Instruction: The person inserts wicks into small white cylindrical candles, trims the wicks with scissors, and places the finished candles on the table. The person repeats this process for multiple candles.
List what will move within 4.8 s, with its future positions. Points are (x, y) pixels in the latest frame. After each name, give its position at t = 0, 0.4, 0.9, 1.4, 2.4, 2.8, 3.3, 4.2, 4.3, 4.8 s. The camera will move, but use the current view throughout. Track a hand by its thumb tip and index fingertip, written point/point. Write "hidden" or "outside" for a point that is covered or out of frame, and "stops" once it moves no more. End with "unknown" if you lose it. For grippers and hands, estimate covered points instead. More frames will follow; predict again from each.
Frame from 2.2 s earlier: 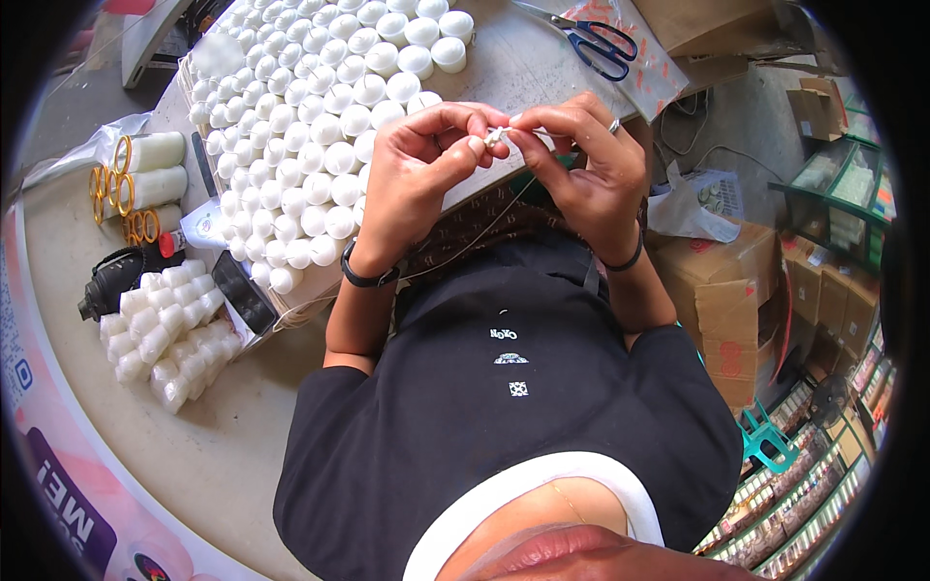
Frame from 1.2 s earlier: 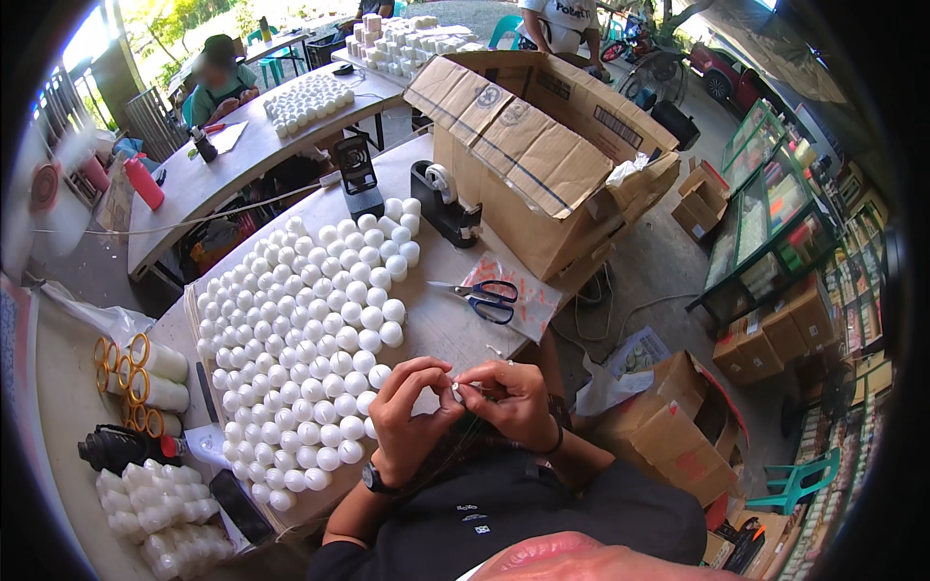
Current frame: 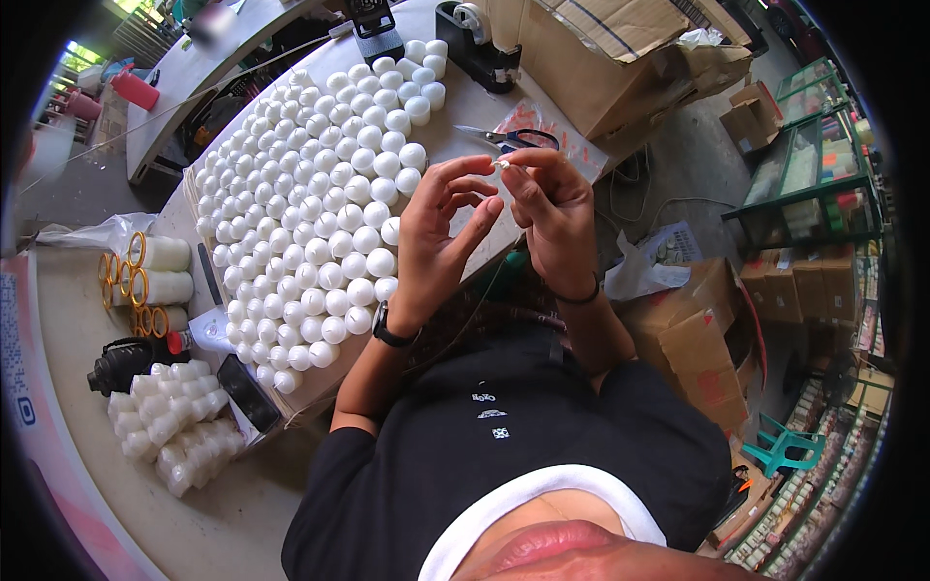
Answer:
long white wick string: (501, 168) (498, 186) (519, 213) (545, 262) (530, 244) (496, 234) (464, 265) (476, 265) (471, 266) (498, 262)
left hand: (500, 206)/(486, 162) (503, 211)/(499, 182) (496, 241)/(492, 241) (371, 311)/(371, 314) (321, 314)/(323, 319) (404, 271)/(400, 273) (392, 294)/(389, 287) (467, 262)/(468, 261) (460, 256)/(463, 257) (454, 232)/(449, 217)
right hand: (510, 173)/(504, 160) (503, 185)/(492, 175) (597, 155)/(577, 160) (741, 198)/(736, 199) (705, 210)/(704, 209) (592, 204)/(607, 178) (534, 256)/(526, 245) (490, 281)/(482, 276) (489, 278)/(481, 274) (515, 202)/(509, 192)

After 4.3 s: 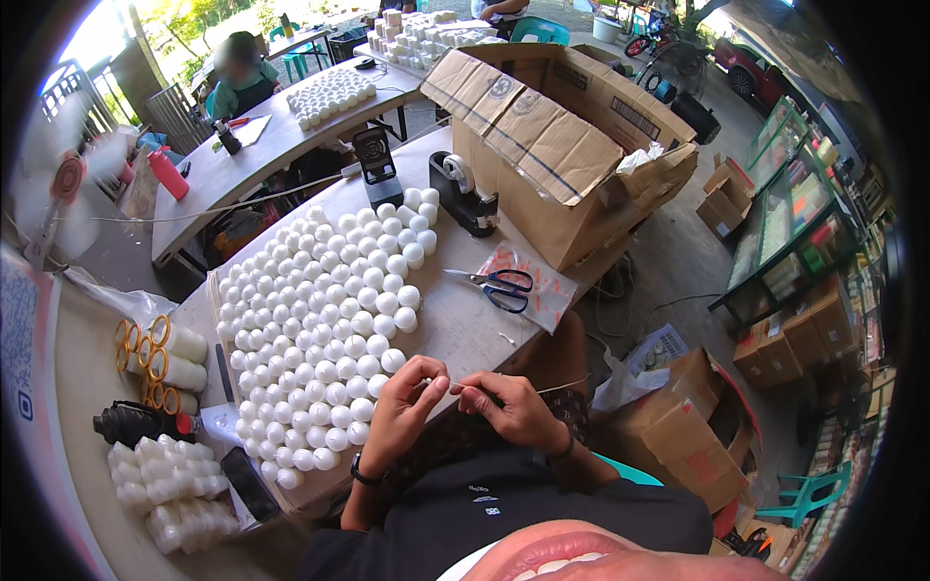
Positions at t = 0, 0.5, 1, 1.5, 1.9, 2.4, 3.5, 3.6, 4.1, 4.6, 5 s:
blue-handled scissors: (494, 283) (494, 283) (488, 282) (509, 287) (511, 343) (505, 371) (503, 309) (508, 288) stops
long white wick string: (453, 388) (476, 384) (491, 408) (489, 414) (483, 395) (459, 422) (479, 414) (480, 410) (476, 324) (507, 328) (494, 331)
short knotted wick piece: hidden hidden hidden hidden hidden hidden (445, 318) (443, 309) (458, 306) (462, 323) (466, 336)
left hand: (444, 380)/(447, 380) (440, 361)/(436, 349) (443, 360)/(435, 332) (445, 364)/(441, 338) (437, 357)/(426, 321) (431, 369)/(434, 318) (446, 349)/(442, 304) (447, 344)/(440, 297) (466, 321)/(455, 294) (466, 325)/(456, 303) (421, 332)/(402, 313)
right hand: (469, 397)/(462, 394) (493, 334)/(488, 326) (512, 292)/(509, 278) (522, 308)/(526, 286) (514, 382)/(512, 350) (545, 407)/(523, 384) (506, 333)/(504, 333) (505, 300)/(513, 296) (474, 334)/(471, 330) (515, 333)/(515, 328) (503, 340)/(503, 332)

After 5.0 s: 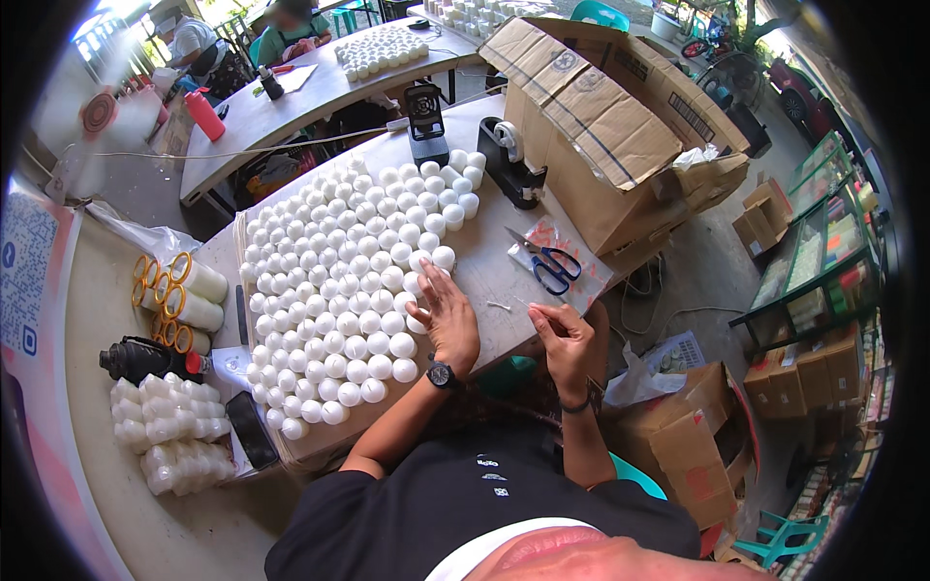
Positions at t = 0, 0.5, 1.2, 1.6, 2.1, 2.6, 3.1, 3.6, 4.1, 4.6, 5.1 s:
long white wick string: (526, 305) (528, 299) (501, 302) (520, 304) (507, 302) (515, 381) (613, 280) (551, 320) (523, 334) (528, 303) (549, 238)
small white cylindrical candle: (437, 279) (472, 276) (473, 289) (484, 288) (477, 274) (497, 320) (419, 351) (251, 316) (467, 352) (361, 350) (455, 422)
left hand: (450, 296)/(433, 273) (479, 282)/(461, 256) (443, 275)/(467, 245) (463, 287)/(468, 247) (466, 282)/(473, 248) (516, 326)/(505, 299) (458, 354)/(457, 338) (293, 314)/(292, 302) (497, 343)/(476, 326) (377, 359)/(391, 360) (497, 317)/(486, 349)
right hand: (534, 315)/(536, 307) (537, 310)/(539, 297) (509, 317)/(519, 303) (505, 312)/(519, 296) (511, 304)/(520, 286) (511, 287)/(508, 274) (799, 199)/(799, 197) (837, 271)/(834, 278) (519, 356)/(502, 318) (666, 261)/(658, 273) (613, 240)/(599, 243)

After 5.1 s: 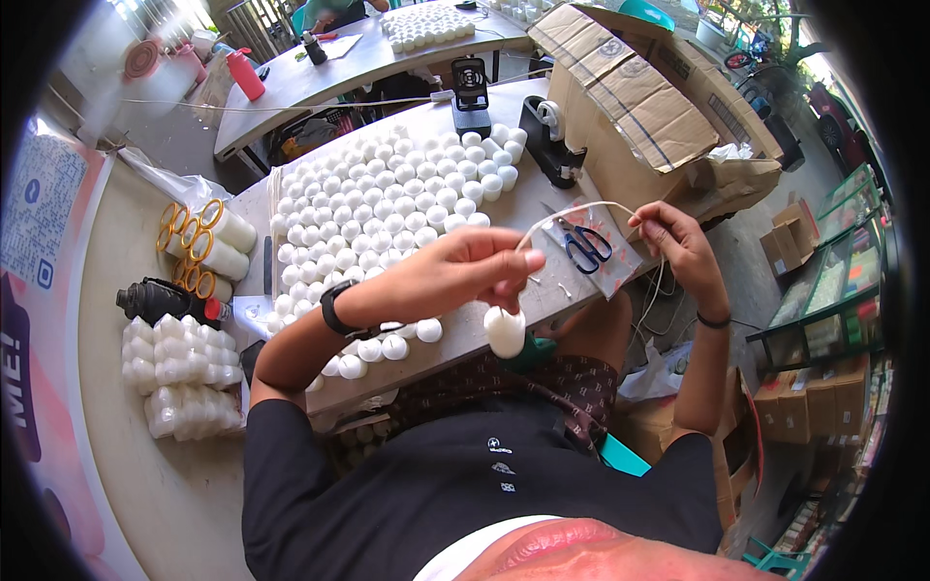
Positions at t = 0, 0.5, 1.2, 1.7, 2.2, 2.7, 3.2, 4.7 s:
long white wick string: (589, 205) (582, 318) (554, 269) (506, 246) (519, 273) (545, 330) (540, 358) (514, 358)
small white cylindrical candle: (504, 330) (531, 240) (568, 232) (527, 254) (522, 272) (532, 324) (533, 347) (534, 345)
left hand: (537, 266)/(520, 300) (552, 304)/(528, 300) (532, 273)/(550, 280) (526, 279)/(521, 215) (524, 296)/(518, 254) (535, 338)/(521, 309) (528, 345)/(542, 353) (522, 348)/(541, 347)
right hand: (647, 220)/(633, 222) (558, 240)/(503, 261) (586, 239)/(550, 235) (527, 281)/(542, 234) (536, 289)/(526, 253) (549, 330)/(528, 316) (543, 358)/(545, 344) (545, 357)/(541, 333)

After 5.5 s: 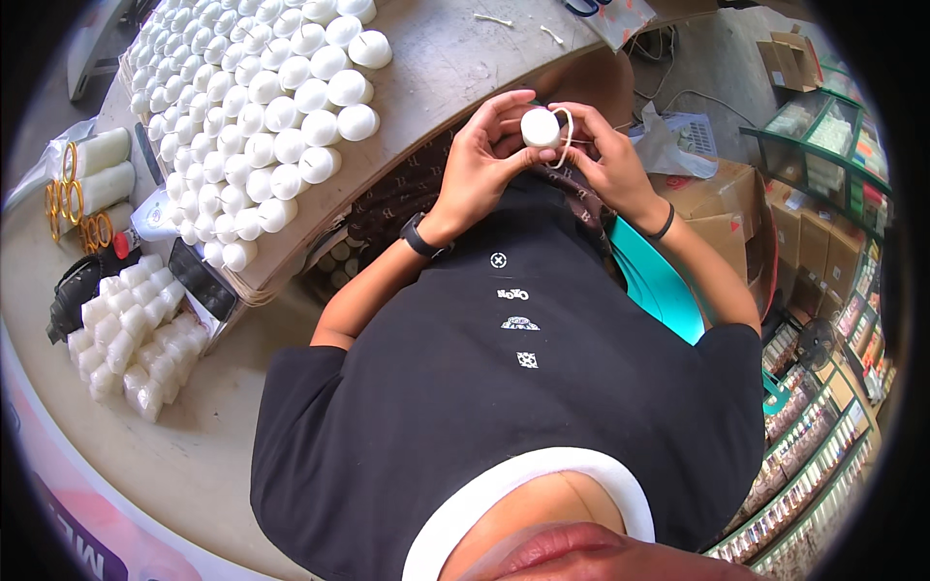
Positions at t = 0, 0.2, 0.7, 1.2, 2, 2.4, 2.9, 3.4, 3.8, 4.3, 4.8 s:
long white wick string: (568, 138) (561, 100) (500, 123) (530, 96) (513, 47) (510, 50) (517, 77) (500, 73) (490, 86) (488, 87) (502, 80)
small white cylindrical candle: (541, 128) (530, 112) (477, 88) (462, 94) (453, 71) (450, 72) (452, 90) (426, 97) (434, 100) (445, 103) (438, 105)
left hand: (547, 151)/(532, 102) (544, 142)/(527, 77) (466, 86)/(478, 55) (407, 76)/(487, 52) (417, 64)/(480, 44) (394, 65)/(472, 38) (443, 68)/(482, 49) (468, 97)/(467, 78) (480, 100)/(471, 83) (424, 68)/(475, 76) (471, 101)/(476, 86)
right hand: (559, 150)/(554, 115) (560, 126)/(557, 102) (537, 105)/(534, 84) (566, 85)/(563, 69) (545, 73)/(528, 57) (543, 76)/(532, 67) (536, 79)/(525, 61) (551, 64)/(541, 48) (504, 88)/(504, 69) (512, 81)/(495, 66) (529, 81)/(518, 69)

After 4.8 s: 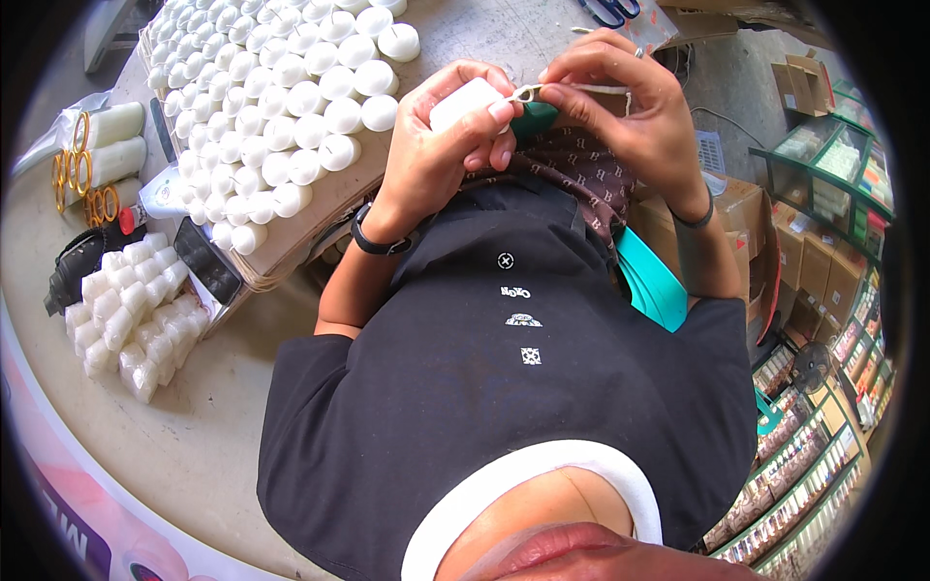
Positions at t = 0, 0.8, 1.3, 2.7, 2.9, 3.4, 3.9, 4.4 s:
long white wick string: (535, 90) (527, 98) (534, 87) (615, 94) (654, 131) (651, 107) (579, 77) (535, 106)
small white cylindrical candle: (471, 109) (478, 117) (472, 120) (311, 76) (472, 28) (503, 32) stops
left hand: (504, 108)/(508, 93) (489, 107)/(515, 94) (484, 109)/(511, 100) (352, 57)/(338, 43) (481, 31)/(483, 17) (582, 43)/(599, 42) (560, 117)/(551, 128) (394, 133)/(353, 99)
right hand: (560, 94)/(551, 81) (553, 96)/(539, 81) (568, 77)/(555, 64) (860, 198)/(858, 191) unknown

